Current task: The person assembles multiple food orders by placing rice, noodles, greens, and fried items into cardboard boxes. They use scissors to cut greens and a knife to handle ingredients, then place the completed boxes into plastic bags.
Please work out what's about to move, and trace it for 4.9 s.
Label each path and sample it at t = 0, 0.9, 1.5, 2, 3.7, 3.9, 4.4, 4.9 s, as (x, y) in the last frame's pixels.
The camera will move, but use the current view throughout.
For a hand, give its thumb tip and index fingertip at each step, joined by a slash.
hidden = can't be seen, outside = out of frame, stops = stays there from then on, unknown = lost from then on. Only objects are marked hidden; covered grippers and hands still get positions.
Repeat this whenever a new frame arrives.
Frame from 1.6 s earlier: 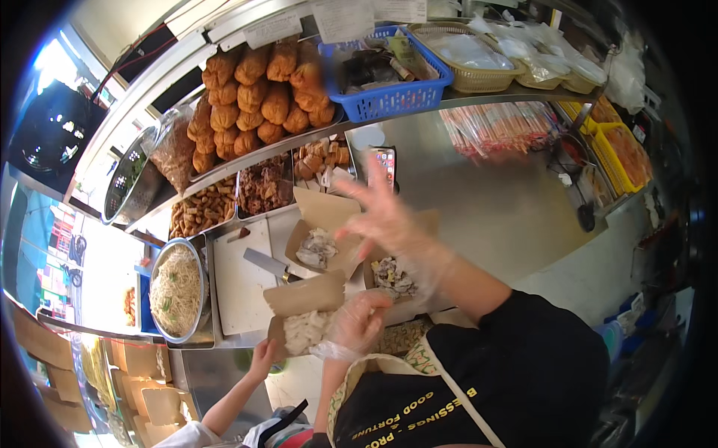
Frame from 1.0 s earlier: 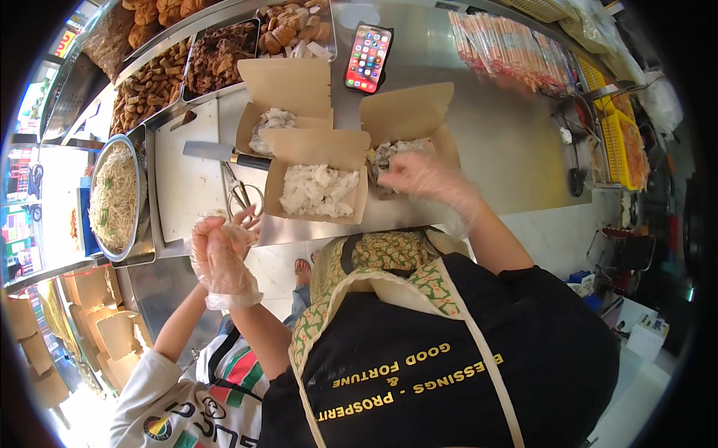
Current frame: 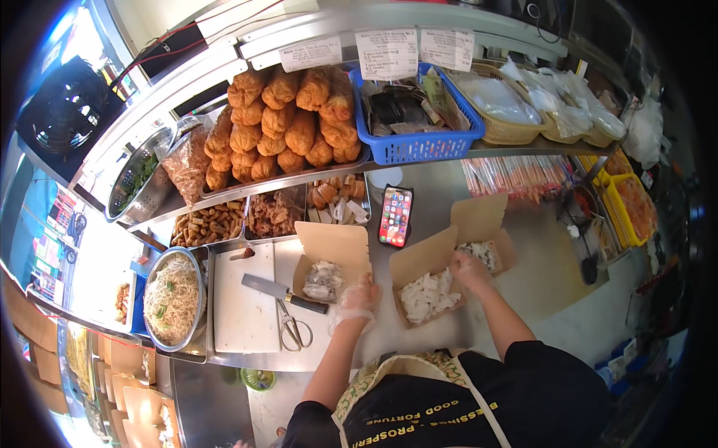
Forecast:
cardboard box of grey rice rolls: (332, 272) (344, 275) (344, 275) (344, 275) (302, 288) (301, 288) (306, 290) (306, 292)
cardboard box of white rice sheets: (427, 286) (407, 276) (413, 272) (379, 289) stops
cardboard box of speckled rice rolls: (482, 246) (482, 246) (482, 246) (482, 246) (479, 309) (481, 302) (447, 283) (447, 283)
metal scissors: (291, 326) (288, 321) (248, 323) (237, 321) stops
black-handled knife: (284, 293) (284, 293) (284, 293) (285, 297) (242, 304) stops
left hand: (377, 285)/(367, 275) (304, 330)/(290, 329) (254, 332)/(242, 329) (304, 301)/(299, 302) (349, 300)/(332, 295) (346, 300)/(332, 298) (350, 303)/(337, 298) (351, 303)/(341, 293)
right hand: (452, 262)/(455, 261) (426, 265)/(426, 262) (427, 285)/(427, 281) (428, 286)/(428, 283) (474, 349)/(476, 341) (436, 311)/(443, 307) (430, 264)/(435, 255) (500, 239)/(502, 236)

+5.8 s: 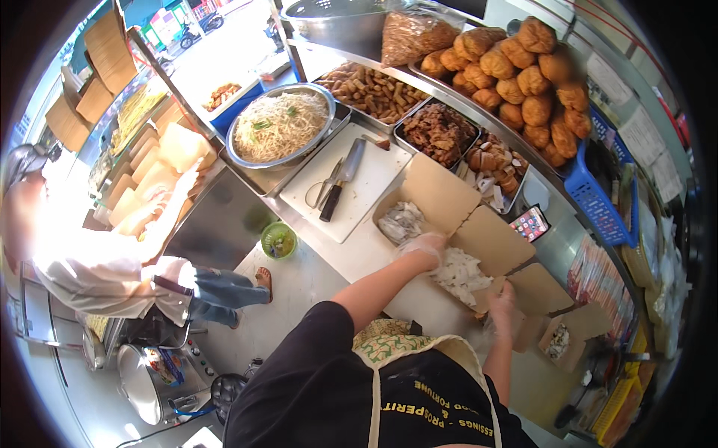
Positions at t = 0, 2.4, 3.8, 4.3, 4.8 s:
cardboard box of grey rice rolls: (417, 215) (404, 167) stops
cardboard box of white rice sheets: (473, 267) (458, 210) stops
metal scissors: (323, 187) (349, 186) (346, 175) (341, 171) (343, 161)
bunch of green herbs: hidden hidden outside outside (269, 104)
left hand: (438, 248)/(439, 246) (382, 29)/(402, 17) outside outside (260, 99)/(266, 98)
right hand: (492, 289)/(499, 279) (342, 198)/(345, 199) (339, 187)/(343, 186) (339, 188)/(342, 185) (342, 180)/(349, 177)

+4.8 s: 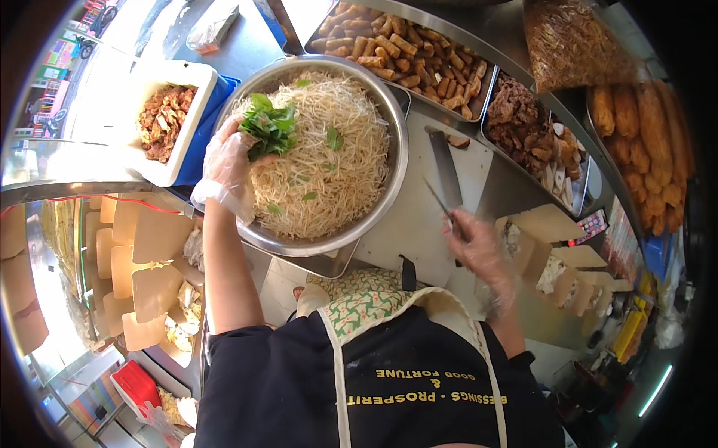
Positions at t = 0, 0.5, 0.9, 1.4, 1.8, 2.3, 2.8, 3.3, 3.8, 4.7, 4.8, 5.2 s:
metal scissors: (450, 216) (320, 161) (332, 167) (321, 165) (326, 169) (323, 170) (342, 170) (338, 178) (335, 184) (345, 145) (331, 145) (338, 158)
bunch of green herbs: (268, 125) (280, 138) (268, 146) (288, 147) (291, 146) (287, 144) (285, 148) (284, 149) (291, 146) (280, 139) (279, 127) (290, 150)
left hand: (247, 123)/(256, 112) (275, 145)/(260, 135) (260, 159)/(250, 145) (288, 163)/(284, 158) (288, 169)/(286, 164) (288, 165)/(279, 161) (267, 170)/(259, 148) (262, 168)/(249, 140) (275, 174)/(264, 137) (265, 158)/(257, 140) (256, 145)/(249, 127) (259, 128)/(259, 104)
right hand: (445, 232)/(445, 218) (315, 176)/(341, 163) (327, 181)/(363, 175) (311, 182)/(350, 178) (317, 186)/(358, 176) (313, 188)/(346, 181) (333, 196)/(373, 187) (328, 199)/(370, 195) (325, 203)/(363, 197) (349, 179)/(382, 160) (333, 171)/(359, 152) (341, 192)/(371, 167)

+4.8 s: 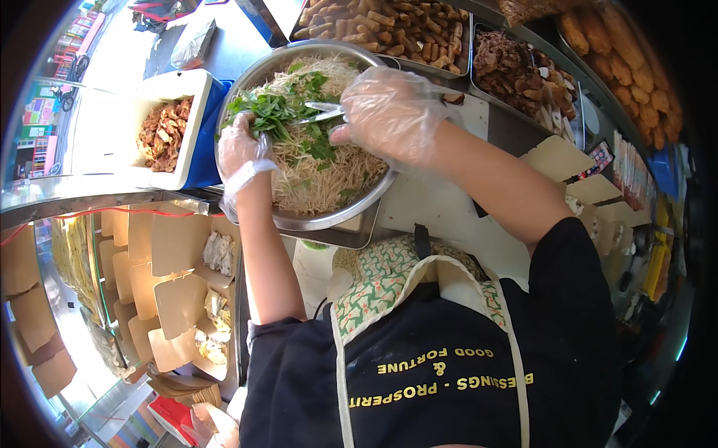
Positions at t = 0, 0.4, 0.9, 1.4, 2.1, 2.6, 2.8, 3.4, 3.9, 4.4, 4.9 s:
metal scissors: (334, 111) (343, 123) (390, 145) (446, 178) (414, 195) (352, 186) (453, 213) (554, 260) (538, 242) (533, 217) (511, 230)
bunch of green herbs: (280, 110) (296, 123) (305, 135) (305, 135) (305, 135) (305, 135) (305, 135) (305, 135) (305, 135) hidden hidden
handful of bean sprouts and herbs: hidden hidden hidden (299, 84) (258, 72) (226, 60) (322, 92) (531, 191) (543, 200) stops
left hand: (260, 134)/(250, 118) (262, 113)/(258, 91) (296, 92)/(314, 72) (288, 113)/(306, 90) (258, 80)/(255, 54) (215, 60)/(224, 47) (313, 90)/(311, 65) (526, 209)/(523, 175) (531, 196)/(542, 188) (324, 122)/(327, 93) (300, 126)/(290, 106)
right hand: (341, 134)/(362, 114) (353, 153)/(376, 127) (388, 175)/(409, 153) (434, 191)/(444, 187) (404, 212)/(413, 213) (354, 186)/(349, 223) (467, 217)/(448, 242) (555, 265)/(544, 275) (548, 234)/(530, 251) (536, 222)/(525, 233) (507, 228)/(497, 238)

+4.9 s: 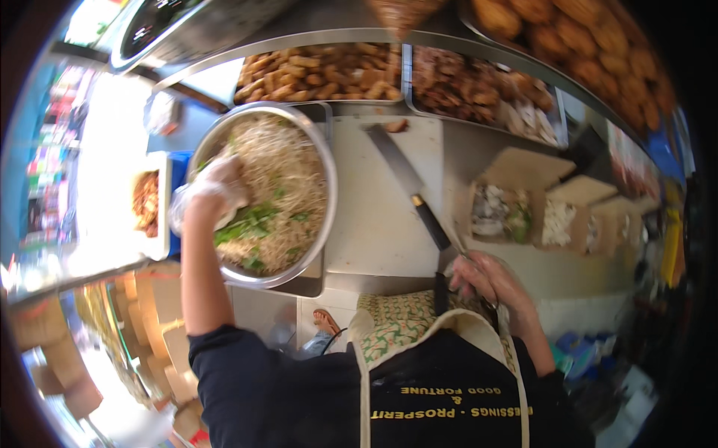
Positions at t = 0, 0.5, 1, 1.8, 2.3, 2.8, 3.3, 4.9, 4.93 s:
metal scissors: (471, 263) (475, 258) (508, 263) (574, 271) (588, 261) (575, 260) (534, 247) (592, 286) (595, 287)
handful of bean sprouts and herbs: (224, 170) (222, 175) (177, 172) (568, 206) (560, 224) (569, 228) stops
left hand: (248, 193)/(240, 172) (227, 181)/(231, 158) (179, 162)/(171, 150) (565, 205)/(566, 187) (555, 233)/(562, 207) (560, 222)/(566, 214) (265, 233)/(268, 200) (606, 236)/(594, 209) (602, 233)/(597, 212)
right hand: (463, 264)/(459, 272) (457, 266)/(448, 276) (490, 270)/(479, 278) (560, 275)/(545, 282) (578, 260)/(559, 271) (574, 255)/(556, 266) (539, 247)/(522, 254) (579, 288)/(564, 294) (582, 289)/(568, 295)

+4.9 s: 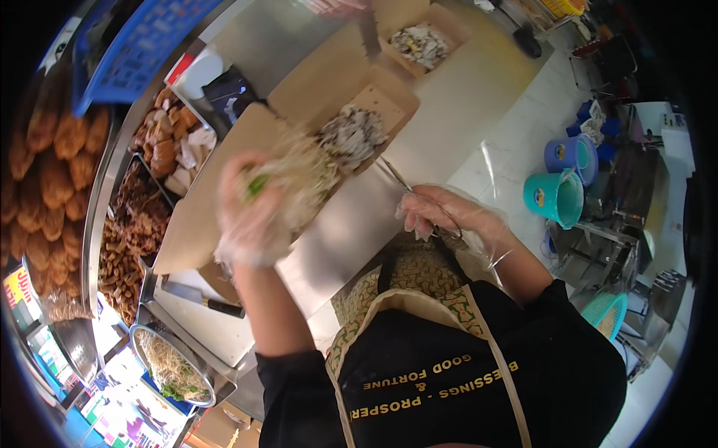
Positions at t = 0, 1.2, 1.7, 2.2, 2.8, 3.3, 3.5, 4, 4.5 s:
metal scissors: (408, 190) (420, 139) (432, 138) (421, 131) (290, 306) (249, 324) (255, 316) stops
handful of bean sprouts and herbs: (280, 179) (374, 105) (374, 99) (375, 107) stops
left hand: (281, 183)/(262, 164) (370, 124)/(367, 113) (384, 106)/(380, 91) (299, 164)/(288, 149) (209, 324)/(199, 319) (179, 310)/(175, 303) (146, 246)/(142, 238) (194, 159)/(190, 154) (201, 161)/(194, 157)
right hand: (403, 202)/(405, 216) (419, 130)/(414, 155) (425, 125)/(422, 148) (413, 136)/(407, 145) (306, 312)/(301, 296) (266, 315)/(261, 311) (259, 293)/(255, 285) (192, 144)/(193, 138) (214, 133)/(216, 128)

